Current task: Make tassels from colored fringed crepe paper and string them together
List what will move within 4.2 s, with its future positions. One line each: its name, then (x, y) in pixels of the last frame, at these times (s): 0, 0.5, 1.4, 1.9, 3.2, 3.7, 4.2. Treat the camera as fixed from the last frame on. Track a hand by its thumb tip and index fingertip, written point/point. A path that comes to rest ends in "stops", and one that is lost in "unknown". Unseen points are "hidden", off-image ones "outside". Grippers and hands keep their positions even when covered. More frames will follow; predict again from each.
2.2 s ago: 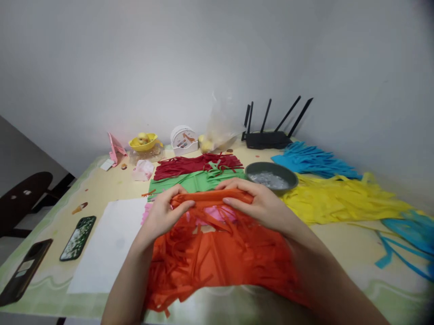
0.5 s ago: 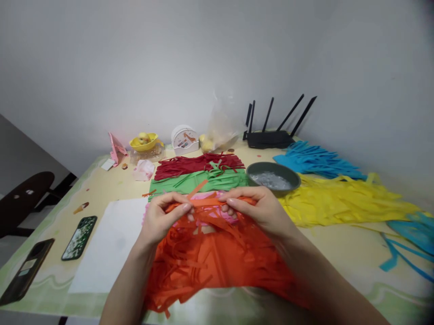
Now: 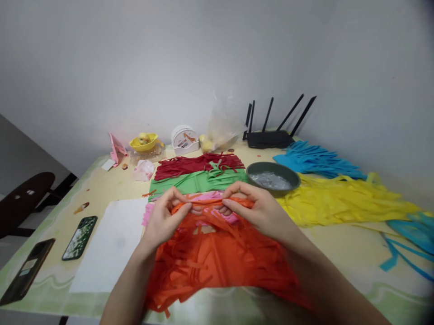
orange fringed crepe paper sheet: (205, 204) (207, 205) (195, 213) (193, 203) (194, 210) (202, 211) (200, 211)
left hand: (193, 204)/(189, 206) (190, 204)/(197, 205) (189, 213)/(205, 209) (193, 200)/(200, 197) (200, 197)/(198, 200) (203, 204)/(205, 206) (201, 207)/(204, 209)
right hand: (223, 199)/(221, 200) (228, 202)/(217, 205) (203, 215)/(201, 220) (191, 201)/(193, 203) (264, 169)/(265, 171) (212, 205)/(212, 203) (204, 205)/(202, 204)

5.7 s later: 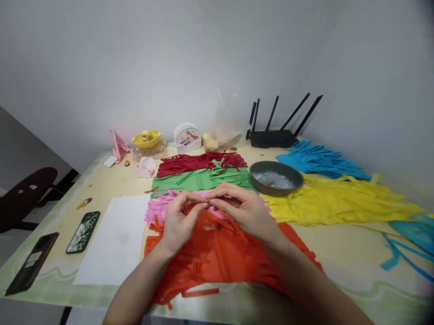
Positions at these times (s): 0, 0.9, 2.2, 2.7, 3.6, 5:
orange fringed crepe paper sheet: (206, 207) (207, 206) hidden hidden (122, 191) (122, 191)
thin stack of blue fringed paper: (416, 238) (416, 238) outside outside (428, 272) (388, 259)
right hand: (210, 200)/(205, 200) (220, 197)/(217, 201) outside outside outside (425, 235)/(379, 220)

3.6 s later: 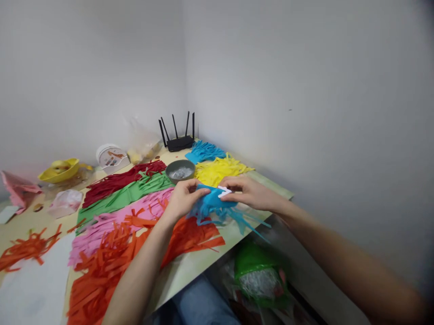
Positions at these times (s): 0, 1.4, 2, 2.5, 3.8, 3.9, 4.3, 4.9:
blue fringed crepe paper sheet: hidden (203, 196) (160, 181) (136, 212) (114, 213) stops
thin stack of blue fringed paper: (214, 203) (218, 204) (240, 185) (244, 192) stops
left hand: (211, 191)/(204, 196) (195, 195)/(198, 192) (136, 190)/(135, 187) (125, 214)/(129, 211) (93, 219)/(103, 208) (92, 225)/(101, 217) (89, 235)/(103, 223) (101, 221)/(98, 226)
right hand: (219, 197)/(223, 198) (216, 186)/(207, 185) (249, 172)/(249, 180) (154, 208)/(138, 197) (126, 202)/(122, 199) (130, 202)/(127, 203) (131, 208)/(129, 211) (126, 206)/(132, 208)

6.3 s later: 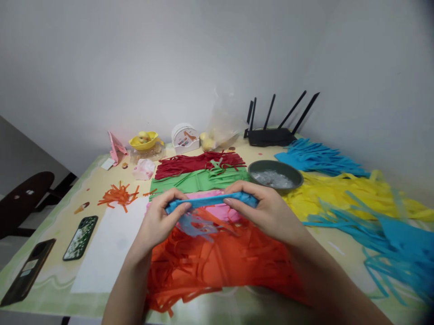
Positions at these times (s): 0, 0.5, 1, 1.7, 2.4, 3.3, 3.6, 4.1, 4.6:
blue fringed crepe paper sheet: (209, 201) (207, 200) (207, 201) (206, 205) (204, 211) (181, 197) (180, 196) (188, 206) (192, 210)
left hand: (191, 204)/(188, 207) (187, 205)/(188, 208) (191, 205)/(189, 205) (189, 213)/(196, 212) (191, 209)/(202, 204) (165, 191)/(172, 188) (170, 185)/(173, 187) (190, 190)/(188, 189) (198, 200)/(198, 201)
right hand: (225, 198)/(225, 199) (224, 200)/(219, 203) (223, 199)/(222, 199) (228, 206)/(214, 212) (200, 211)/(200, 216) (213, 174)/(209, 173) (258, 167)/(261, 165) (264, 172)/(267, 172) (199, 201)/(199, 200)

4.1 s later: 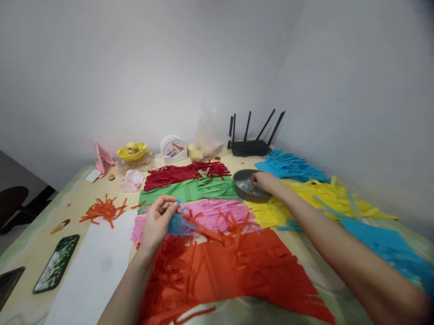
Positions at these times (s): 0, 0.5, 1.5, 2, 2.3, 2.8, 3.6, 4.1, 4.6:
blue fringed crepe paper sheet: (178, 219) (182, 223) (183, 217) (187, 215) (184, 218) (189, 224) (148, 234) (85, 232) (95, 225)
left hand: (180, 203)/(178, 201) (187, 213)/(188, 214) (186, 213)/(187, 214) (186, 215)/(187, 213) (183, 218)/(188, 216) (192, 217)/(188, 214) (134, 223)/(138, 216) (120, 216)/(124, 214) unknown
right hand: (248, 181)/(250, 182) (188, 214)/(189, 213) (189, 212)/(188, 210) (191, 211)/(190, 211) (189, 213)/(189, 213) (195, 212)/(192, 214) (206, 207)/(201, 202) (209, 179)/(207, 179) (193, 177)/(194, 173)

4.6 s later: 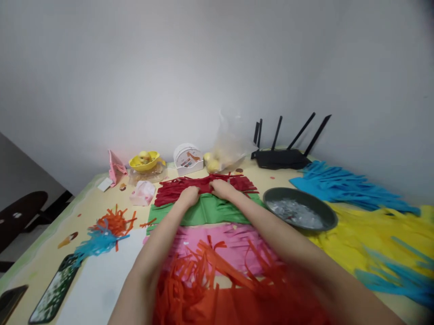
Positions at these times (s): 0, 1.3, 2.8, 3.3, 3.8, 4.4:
dark red fringed crepe paper sheet: hidden (209, 185) hidden (111, 180) (189, 261) (220, 250)
right hand: (210, 191)/(211, 187) (212, 188)/(213, 185) (205, 180)/(207, 177) (195, 188)/(193, 183) (213, 243)/(199, 244) (243, 247)/(240, 247)

